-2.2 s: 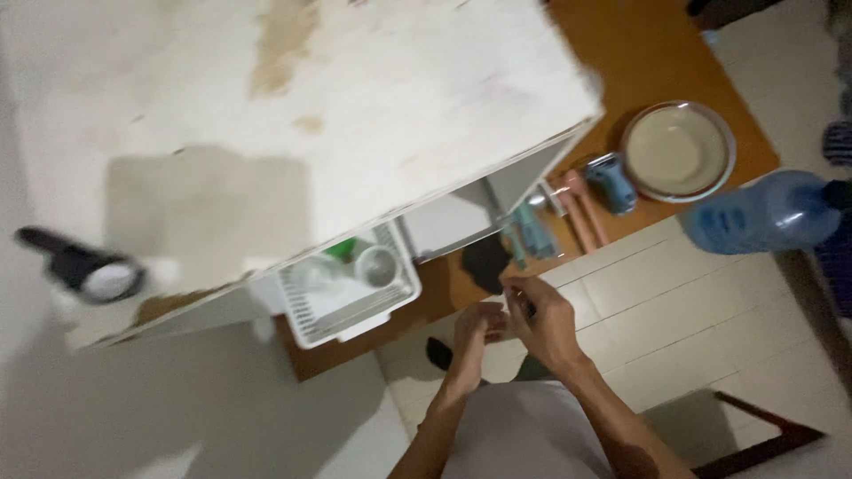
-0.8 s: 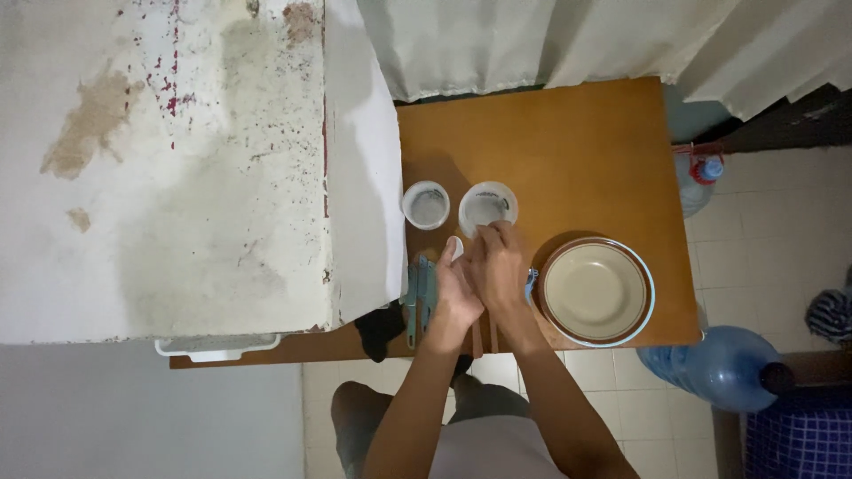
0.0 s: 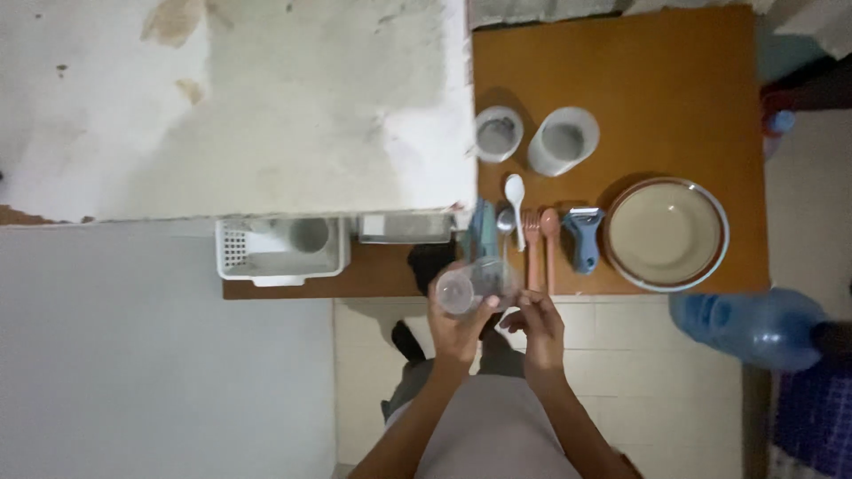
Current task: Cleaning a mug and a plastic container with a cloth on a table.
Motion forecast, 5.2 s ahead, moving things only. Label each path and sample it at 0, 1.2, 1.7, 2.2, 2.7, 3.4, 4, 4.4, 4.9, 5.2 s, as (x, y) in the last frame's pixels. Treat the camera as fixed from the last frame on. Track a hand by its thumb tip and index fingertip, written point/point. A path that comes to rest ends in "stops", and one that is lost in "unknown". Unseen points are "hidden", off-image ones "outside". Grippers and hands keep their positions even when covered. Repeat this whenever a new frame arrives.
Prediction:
black cloth: (429, 263) (361, 330) (415, 365) (373, 345) (359, 357) (301, 345) (341, 321) (377, 335) (359, 342) (342, 336)
clear printed plastic cup: (475, 286) (335, 351) (371, 408) (352, 414) (283, 403) (300, 403) (304, 385) (321, 396) (301, 391) (314, 398)
left hand: (494, 300)/(463, 267) (327, 353)/(325, 318) (332, 394)/(360, 346) (338, 407)/(369, 371) (235, 383)/(281, 331) (270, 381)/(320, 343) (286, 365)/(322, 334) (297, 373)/(335, 341) (256, 374)/(308, 328) (297, 407)/(333, 346)
right hand: (525, 300)/(517, 297) (331, 371)/(335, 332) (398, 388)/(389, 363) (345, 378)/(346, 372) (314, 394)/(330, 351) (268, 420)/(280, 399) (308, 405)/(305, 368) (329, 363)/(329, 348) (333, 379)/(335, 346) (298, 400)/(302, 359)

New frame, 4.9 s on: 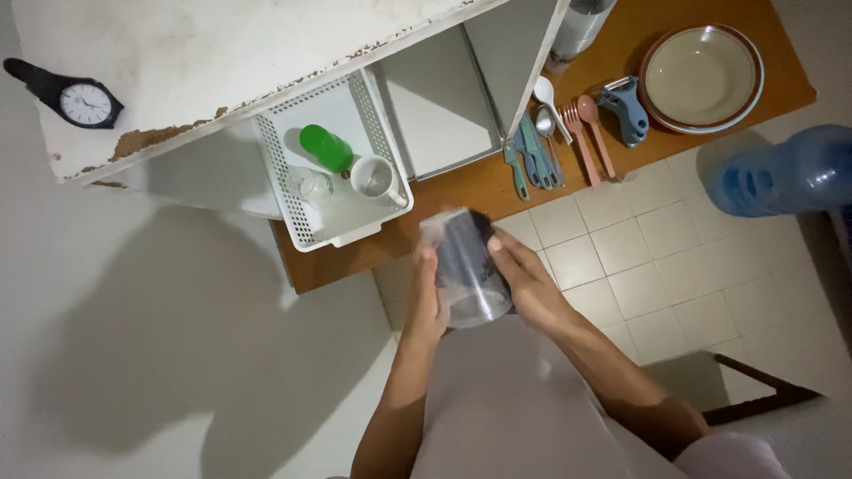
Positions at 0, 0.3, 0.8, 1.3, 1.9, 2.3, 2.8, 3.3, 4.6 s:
black cloth: (477, 246) (476, 223) (483, 236) (530, 242) (525, 267) (474, 296) (489, 288) (434, 277) (462, 248)
clear printed plastic cup: (465, 269) (477, 274) (479, 287) (487, 285) (437, 237) (450, 253) (430, 254) (432, 272) (470, 252)
left hand: (425, 252)/(444, 218) (475, 272)/(470, 232) (455, 256)/(479, 245) (469, 268)/(491, 255) (409, 238)/(425, 220) (421, 250)/(459, 239) (406, 252)/(386, 237) (413, 266)/(434, 243) (454, 250)/(445, 223)
right hand: (493, 245)/(474, 229) (487, 246)/(479, 204) (498, 247)/(484, 236) (533, 231)/(524, 215) (543, 260)/(529, 245) (475, 297)/(456, 289) (497, 279)/(484, 252) (466, 316)/(445, 271) (477, 294)/(468, 266)

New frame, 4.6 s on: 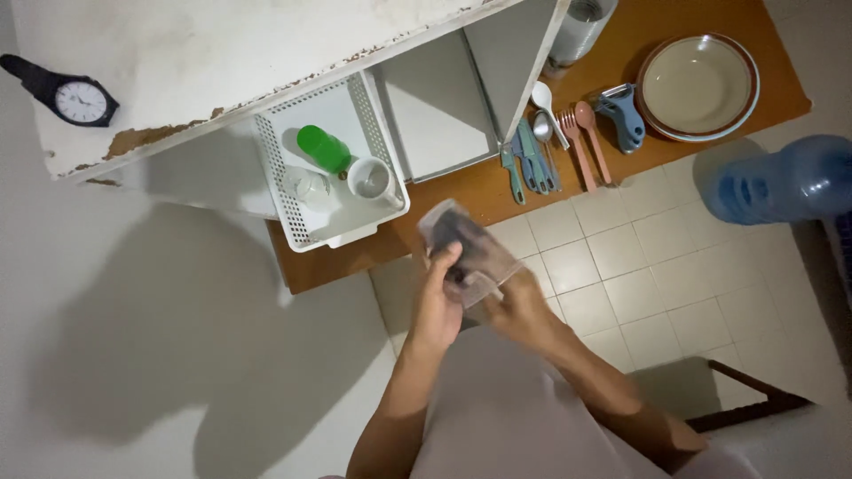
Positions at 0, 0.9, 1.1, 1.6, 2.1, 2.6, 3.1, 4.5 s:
black cloth: (459, 249) (447, 259) (447, 249) (471, 249) (526, 290) (484, 254) (490, 228) (501, 231)
clear printed plastic cup: (467, 253) (463, 269) (469, 268) (477, 253) (426, 254) (457, 253) (497, 300) (511, 287)
left hand: (451, 250)/(443, 224) (448, 260)/(463, 229) (457, 264)/(466, 242) (443, 256)/(443, 223) (429, 238)/(405, 216) (470, 256)/(444, 225) (476, 276)/(492, 251) (510, 268)/(509, 260)
right hand: (474, 295)/(466, 267) (468, 306)/(458, 279) (464, 303)/(448, 255) (476, 294)/(470, 271) (555, 277)/(530, 264) (497, 254)/(485, 220) (500, 216)/(496, 222) (514, 225)/(504, 217)

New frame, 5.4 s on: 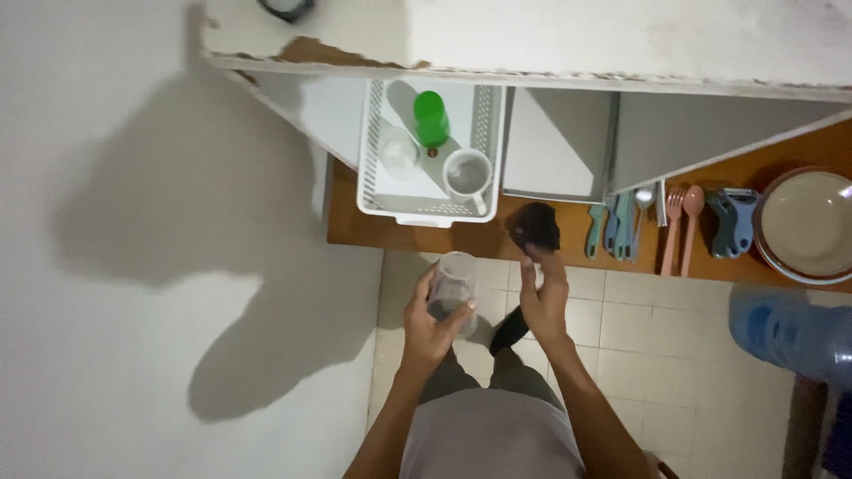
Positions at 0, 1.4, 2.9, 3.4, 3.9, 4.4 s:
clear printed plastic cup: (453, 290) (412, 191) (418, 195) stops
left hand: (472, 302)/(444, 265) (393, 222)/(393, 220) (383, 231)/(386, 227) (382, 227)/(393, 223) (462, 265)/(477, 263) (714, 202)/(709, 206)
right hand: (524, 260)/(532, 244) (386, 196)/(416, 163) (424, 252)/(437, 224) (417, 254)/(434, 222) (521, 268)/(540, 246) (811, 172)/(828, 156)

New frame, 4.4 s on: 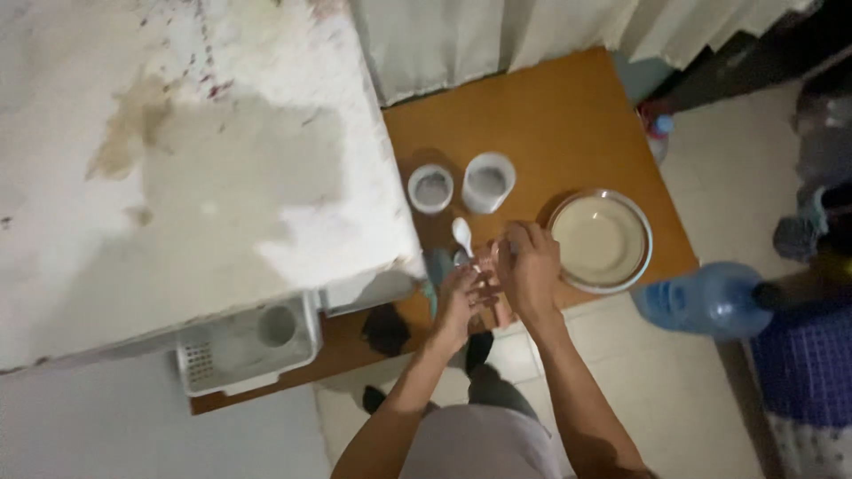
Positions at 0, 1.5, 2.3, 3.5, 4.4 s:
black cloth: (385, 330) (385, 330) (382, 328) (381, 431) (366, 410)
clear printed plastic cup: (489, 181) (569, 151) (294, 438) outside outside
left hand: (473, 270)/(483, 266) (491, 213)/(480, 209) (309, 436)/(292, 407) (336, 462)/(366, 426) outside/(274, 446)
right hand: (502, 239)/(505, 224) (565, 194)/(569, 183) (370, 377)/(374, 365) outside outside/(323, 453)

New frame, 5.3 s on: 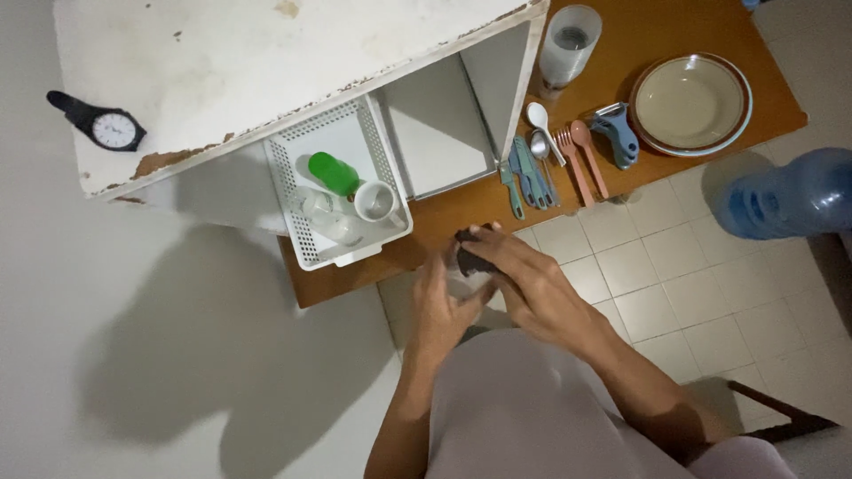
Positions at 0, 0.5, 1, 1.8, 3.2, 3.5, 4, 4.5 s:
black cloth: (474, 253) (491, 249) (485, 242) (483, 228) (490, 251) (465, 257) (460, 241) (464, 239)
clear printed plastic cup: (465, 277) (468, 275) (472, 270) (487, 294) (430, 247) (465, 255) (472, 248) (477, 250)
left hand: (495, 289)/(463, 252) (491, 274)/(455, 235) (438, 255)/(440, 236) (485, 289)/(483, 260) (397, 244)/(427, 233) (438, 249)/(429, 217) (435, 257)/(428, 228) (448, 254)/(436, 227)
right hand: (500, 273)/(469, 245) (499, 263)/(481, 237) (492, 247)/(478, 227) (487, 249)/(481, 216) (512, 274)/(492, 254) (461, 291)/(447, 267) (470, 279)/(451, 246) (477, 290)/(457, 245)

